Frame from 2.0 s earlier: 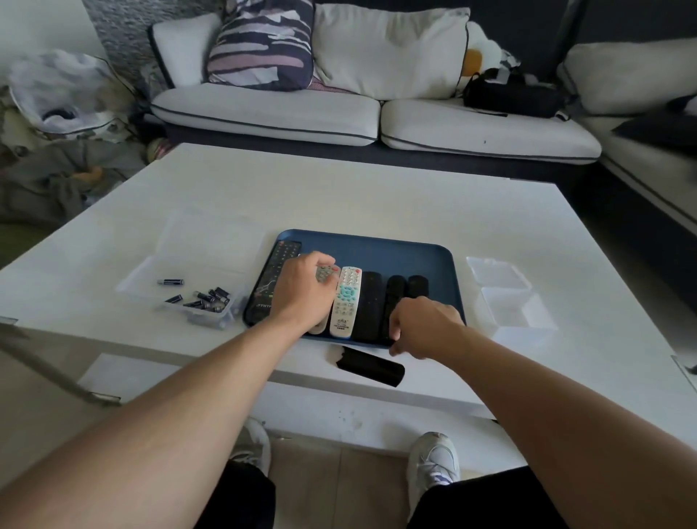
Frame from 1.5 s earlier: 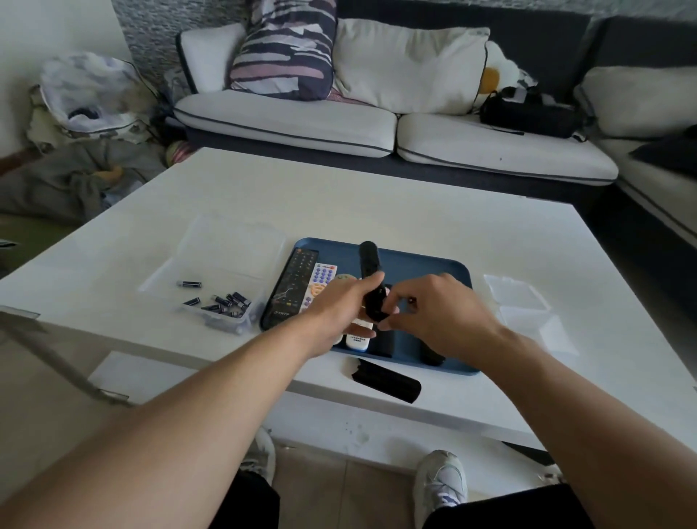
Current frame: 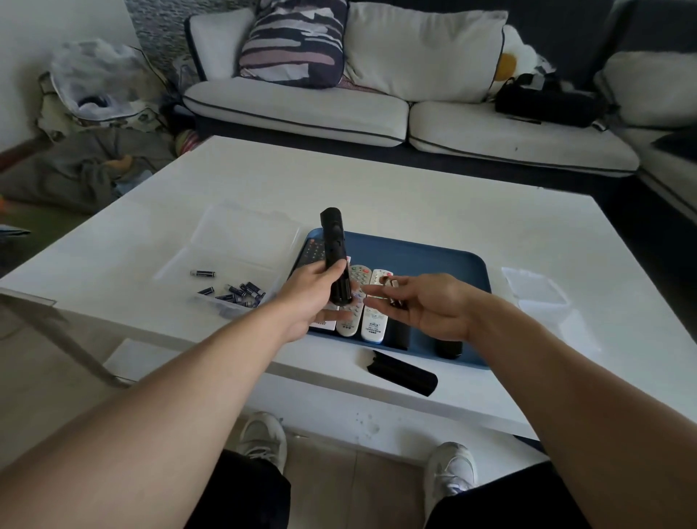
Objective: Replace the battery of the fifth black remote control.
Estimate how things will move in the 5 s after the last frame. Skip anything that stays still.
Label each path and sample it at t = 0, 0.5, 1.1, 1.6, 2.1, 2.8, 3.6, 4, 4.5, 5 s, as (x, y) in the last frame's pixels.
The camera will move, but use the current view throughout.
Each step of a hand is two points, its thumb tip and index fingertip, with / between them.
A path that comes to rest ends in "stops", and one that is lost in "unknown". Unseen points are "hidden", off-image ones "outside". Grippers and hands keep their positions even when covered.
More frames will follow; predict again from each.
slim black remote control: (335, 255) (348, 260) (366, 267) (369, 271) (360, 258) (356, 253) (347, 250) (347, 254) (349, 257) (345, 250)
small AAA battery: (390, 282) (374, 292) (373, 297) (372, 307) (369, 293) (370, 288) (369, 285) (370, 284) (372, 284) (366, 281)
small AAA battery: (396, 302) hidden hidden (407, 276) (412, 275) (394, 280) (385, 277) (387, 272) (394, 273) (400, 274)
left hand: (345, 261)/(355, 267) (356, 271)/(367, 278) (372, 272)/(388, 291) (379, 284)/(388, 296) (372, 276)/(376, 270) (369, 274)/(376, 264) (374, 269)/(367, 258) (373, 268)/(370, 263) (373, 269)/(371, 263) (365, 267)/(363, 257)
right hand: (384, 292)/(368, 288) (370, 297)/(376, 295) (373, 295)/(377, 276) (369, 302)/(392, 288) (410, 282)/(409, 273) (397, 287)/(400, 280) (396, 287)/(389, 276) (385, 276)/(385, 268) (408, 243)/(397, 240) (394, 279)/(394, 272)

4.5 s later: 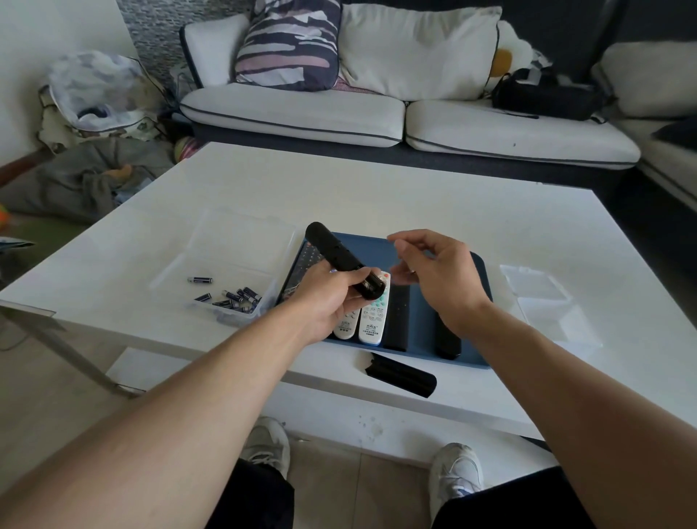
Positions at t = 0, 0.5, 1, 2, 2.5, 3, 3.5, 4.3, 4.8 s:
black battery cover: (401, 375) (401, 375) (401, 375) (401, 375) (401, 375) (401, 375) (401, 375) (391, 379) (384, 287)
small AAA battery: (368, 286) (362, 283) (361, 285) (357, 288) (363, 291) (366, 295) (368, 298) (356, 295) hidden
small AAA battery: (389, 274) (396, 275) (384, 272) (368, 283) (372, 286) (375, 288) (375, 295) (363, 292) hidden
left hand: (368, 271)/(367, 265) (360, 269)/(358, 259) (372, 267)/(366, 260) (370, 265)/(359, 263) (372, 271)/(369, 271) (373, 272)/(367, 274) (380, 277)/(372, 277) (357, 271)/(362, 270) (356, 249)/(367, 261)
right hand: (401, 244)/(390, 241) (390, 280)/(389, 273) (380, 274)/(387, 272) (369, 291)/(375, 288) (375, 289)/(384, 293) (373, 295)/(386, 296) (375, 293)/(390, 292) (393, 386)/(403, 370) (381, 292)/(394, 285)

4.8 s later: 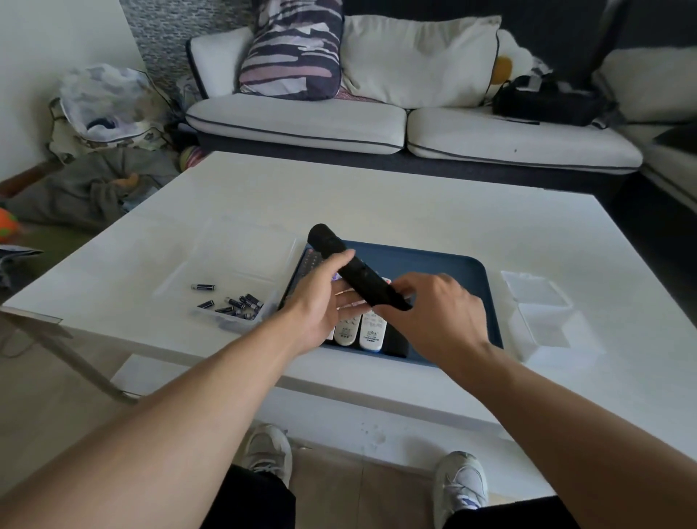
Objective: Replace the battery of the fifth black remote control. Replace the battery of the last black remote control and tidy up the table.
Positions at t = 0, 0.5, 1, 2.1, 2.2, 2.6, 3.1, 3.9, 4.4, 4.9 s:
slim black remote control: (348, 265) (338, 263) (339, 263) (455, 300) (443, 310) (439, 312) (435, 318) (409, 338) stops
black battery cover: (383, 293) (370, 289) (365, 282) hidden hidden hidden hidden hidden hidden hidden
slim black remote control: (445, 353) (445, 353) (445, 353) (445, 353) (445, 353) (445, 353) (445, 353) (459, 262) (352, 256) (345, 266)
black battery cover: hidden hidden hidden hidden hidden hidden hidden hidden (378, 269) (374, 287)
left hand: (356, 255)/(367, 268) (362, 269)/(368, 271) (357, 267)/(311, 225) (388, 334)/(376, 295) (391, 336)/(375, 294) (394, 340)/(375, 296) (395, 340)/(376, 296) (386, 291)/(370, 268) (348, 250)/(353, 256) (351, 271)/(348, 266)
right hand: (381, 298)/(393, 291) (379, 279)/(385, 283) (387, 285)/(373, 294) (447, 305)/(438, 302) (436, 322)/(427, 313) (412, 341)/(417, 335) (422, 330)/(419, 341) (464, 283)/(463, 271) (381, 258)/(375, 265) (372, 272)/(374, 279)

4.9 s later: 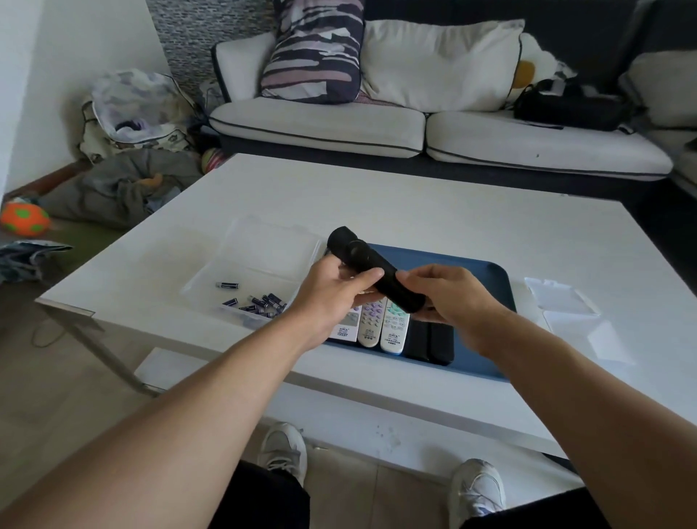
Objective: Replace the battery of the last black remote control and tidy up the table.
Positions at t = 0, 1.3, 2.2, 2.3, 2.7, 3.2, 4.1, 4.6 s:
slim black remote control: (376, 269) (381, 287) (354, 266) (337, 260) (337, 278) (357, 265) (371, 278) (378, 273)
black battery cover: (399, 290) (401, 318) (392, 296) (390, 307) (395, 381) (403, 381) stops
purple AAA battery: hidden hidden hidden hidden (349, 303) (368, 295) (379, 311) (403, 291)
purple AAA battery: hidden hidden hidden hidden (340, 304) (359, 296) (371, 312) (368, 314)
left hand: (376, 274)/(373, 269) (392, 300)/(375, 275) (351, 263)/(354, 259) (340, 251)/(343, 256) (333, 267)/(342, 269) (356, 258)/(362, 254) (366, 275)/(379, 257) (381, 274)/(386, 258)
right hand: (397, 275)/(399, 283) (396, 274)/(381, 280) (401, 317)/(394, 301) (398, 331)/(398, 302) (401, 394)/(406, 368) (401, 372)/(430, 357) (374, 326)/(370, 294) (379, 305)/(391, 294)

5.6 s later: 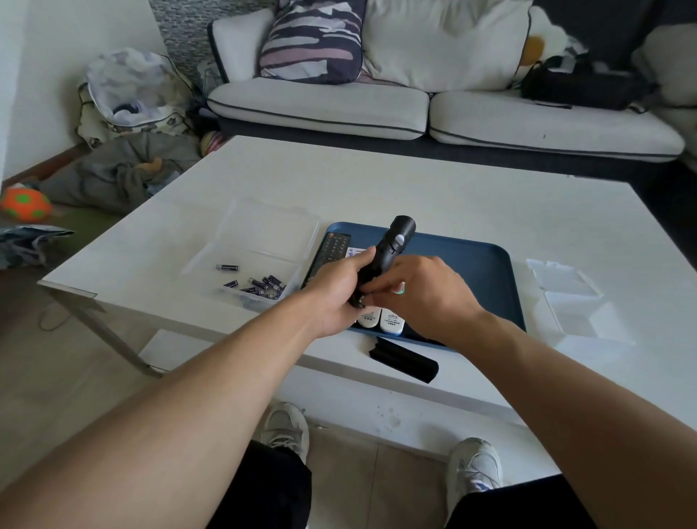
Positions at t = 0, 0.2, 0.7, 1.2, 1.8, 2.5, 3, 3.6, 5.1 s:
slim black remote control: (382, 259) (383, 259) (379, 254) (367, 258) (387, 266) (473, 299) (465, 310) stops
purple AAA battery: (399, 288) (389, 294) (381, 299) hidden hidden hidden hidden (462, 300) (224, 275)
purple AAA battery: (360, 299) hidden hidden hidden hidden hidden hidden (473, 325) hidden
left hand: (375, 253)/(395, 268) (376, 257)/(393, 274) (371, 251)/(386, 263) (360, 258)/(377, 260) (380, 267)/(391, 266) (417, 320)/(408, 285) (420, 325)/(409, 290) (410, 305)/(405, 274) (180, 285)/(180, 272)
right hand: (365, 295)/(356, 289) (368, 297)/(355, 291) (371, 296)/(365, 290) (375, 251)/(380, 256) (391, 321)/(398, 302) (479, 337)/(488, 330) (479, 348)/(471, 344) (461, 319)/(433, 291) (230, 274)/(224, 276)

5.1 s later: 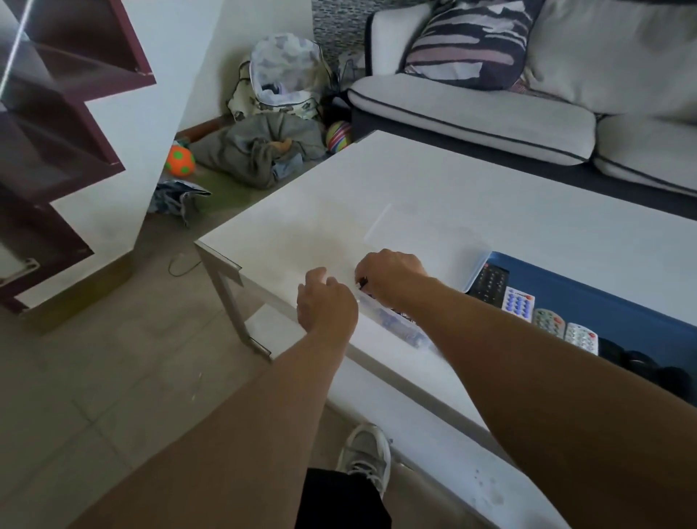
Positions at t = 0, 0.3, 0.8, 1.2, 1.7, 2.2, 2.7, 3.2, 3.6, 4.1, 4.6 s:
slim black remote control: (675, 382) (675, 382) (675, 382) (675, 382) (675, 382) (675, 382) (675, 382) (675, 382) (683, 425) (678, 355) (547, 311)
pair of AAA batteries: hidden hidden hidden hidden hidden hidden outside outside outside outside (674, 436)
left hand: (323, 283)/(321, 268) (327, 275)/(320, 266) (474, 275)/(449, 255) outside/(678, 344) outside outside outside/(683, 322) (671, 332)/(626, 317) (658, 338)/(626, 323) outside (576, 319)/(582, 330)
right hand: (372, 284)/(363, 284) (389, 274)/(371, 272) (636, 314)/(613, 308) outside outside outside outside outside/(691, 475) (695, 500)/outside outside (642, 389)/(633, 427)

